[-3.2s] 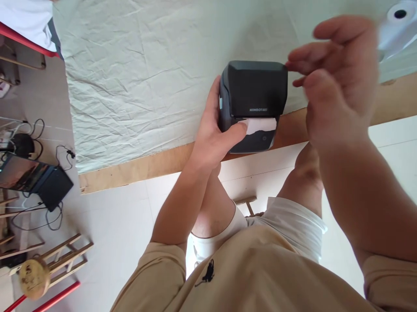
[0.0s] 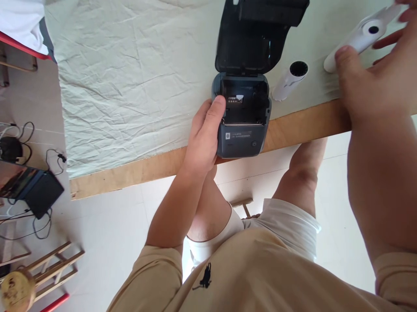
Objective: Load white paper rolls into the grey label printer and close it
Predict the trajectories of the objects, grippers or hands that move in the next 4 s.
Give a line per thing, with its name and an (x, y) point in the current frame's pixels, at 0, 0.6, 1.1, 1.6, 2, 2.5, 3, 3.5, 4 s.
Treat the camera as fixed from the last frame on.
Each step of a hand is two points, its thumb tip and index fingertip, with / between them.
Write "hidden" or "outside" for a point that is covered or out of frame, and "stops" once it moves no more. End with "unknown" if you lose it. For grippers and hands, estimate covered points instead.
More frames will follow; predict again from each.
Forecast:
grey label printer: (241, 114) (241, 115) (241, 114) (240, 116) (240, 116) (243, 115) (242, 116) (244, 115) (250, 118)
thick white paper roll with narrow core: (355, 43) (329, 74) (337, 74) (279, 80) (243, 111) (250, 133) (246, 135) (250, 133) (251, 136)
left hand: (206, 89)/(233, 103) (205, 91)/(234, 100) (201, 81)/(235, 100) (214, 93)/(235, 102) (239, 103)/(231, 99) (249, 120)/(232, 93) (238, 96)/(235, 102) unknown
right hand: (328, 67)/(371, 3) (310, 89)/(329, 45) (310, 91)/(329, 43) (257, 103)/(261, 81) (255, 119)/(251, 126) unknown

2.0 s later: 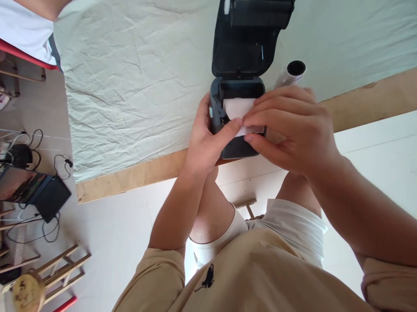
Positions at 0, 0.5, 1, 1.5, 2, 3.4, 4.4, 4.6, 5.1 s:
grey label printer: (237, 117) (241, 116) (240, 117) (242, 116) (247, 119) (239, 115) stops
thick white paper roll with narrow core: (240, 113) (249, 134) (244, 136) (249, 131) (249, 134) (242, 107) (362, 34) (334, 49) (341, 44)
left hand: (236, 105)/(228, 101) (246, 121)/(229, 95) (234, 97)/(233, 103) unknown

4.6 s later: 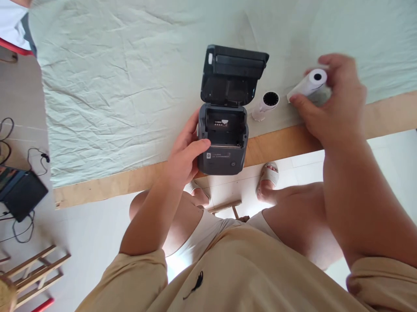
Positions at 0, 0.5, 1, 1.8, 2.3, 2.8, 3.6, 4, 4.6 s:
thin white paper roll with wide black core: (265, 106) (267, 109) (245, 121) (226, 143) (227, 157) (222, 156) (221, 133) (276, 93) (260, 108)
left hand: (217, 133)/(214, 111) (214, 135)/(210, 111) (216, 133)/(210, 110) (226, 152)/(205, 110) (215, 139)/(214, 116) (182, 118)/(211, 130) (191, 116)/(213, 126) (205, 118)/(212, 127) (202, 119)/(213, 125)
right hand: (293, 95)/(312, 64) (258, 118)/(257, 93) (246, 126)/(252, 111) (268, 115)/(266, 63) (227, 143)/(229, 107) unknown

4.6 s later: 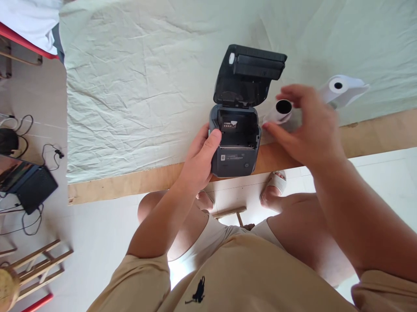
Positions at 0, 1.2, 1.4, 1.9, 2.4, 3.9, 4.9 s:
thick white paper roll with narrow core: (332, 90) (291, 114) (244, 126) (242, 143) (240, 159) (241, 153) hidden
left hand: (222, 123)/(229, 128) (230, 126)/(230, 125) (230, 128)/(232, 124) (242, 148)/(225, 115) (235, 143)/(228, 126) (217, 119)/(221, 140) (225, 123)/(233, 123)
right hand: (271, 121)/(280, 93) (275, 128)/(287, 106) (252, 125)/(245, 131) (271, 126)/(283, 73) (246, 146)/(273, 156) (259, 142)/(283, 149) unknown

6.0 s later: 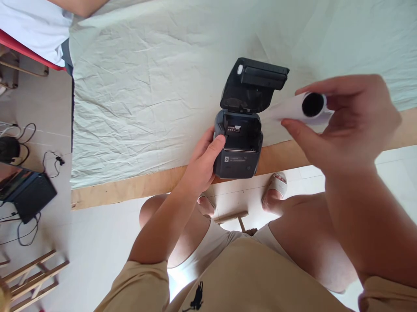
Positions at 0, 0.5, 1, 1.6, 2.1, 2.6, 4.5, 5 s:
thin white paper roll with wide black core: (297, 108) (244, 126) (236, 141) (242, 154) (238, 157) (235, 161) (278, 117) (278, 117)
thick white paper roll with narrow core: hidden (321, 95) (321, 95) (321, 95) (321, 95) (321, 95) (321, 95) (307, 101)
left hand: (225, 127)/(233, 126) (224, 126)/(230, 130) (233, 137)/(227, 121) (240, 145)/(221, 115) (231, 132)/(230, 125) (207, 123)/(220, 145) (225, 129)/(232, 131) (224, 129)/(231, 132)
right hand: (277, 121)/(298, 88) (251, 127)/(239, 126) (236, 152)/(233, 153) (265, 129)/(262, 103) (245, 145)/(244, 111) (246, 155)/(247, 117) (321, 102)/(341, 64) (306, 113)/(308, 84)

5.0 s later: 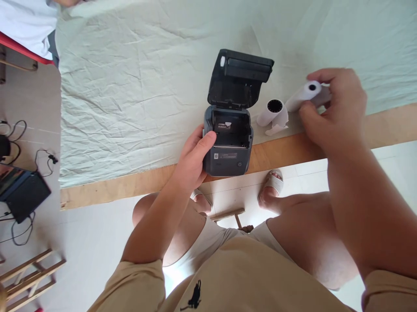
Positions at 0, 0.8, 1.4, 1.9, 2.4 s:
thick white paper roll with narrow core: (302, 96) (358, 68) (227, 130) (232, 143) (233, 157)
left hand: (216, 125)/(224, 128) (214, 126)/(222, 131) (218, 124)/(225, 128) (233, 147)/(214, 112) (232, 152)/(211, 113)
right hand: (302, 110)/(305, 79) (316, 108)/(366, 51) (240, 124)/(234, 140) (258, 117)/(252, 86) (266, 141)/(277, 162)

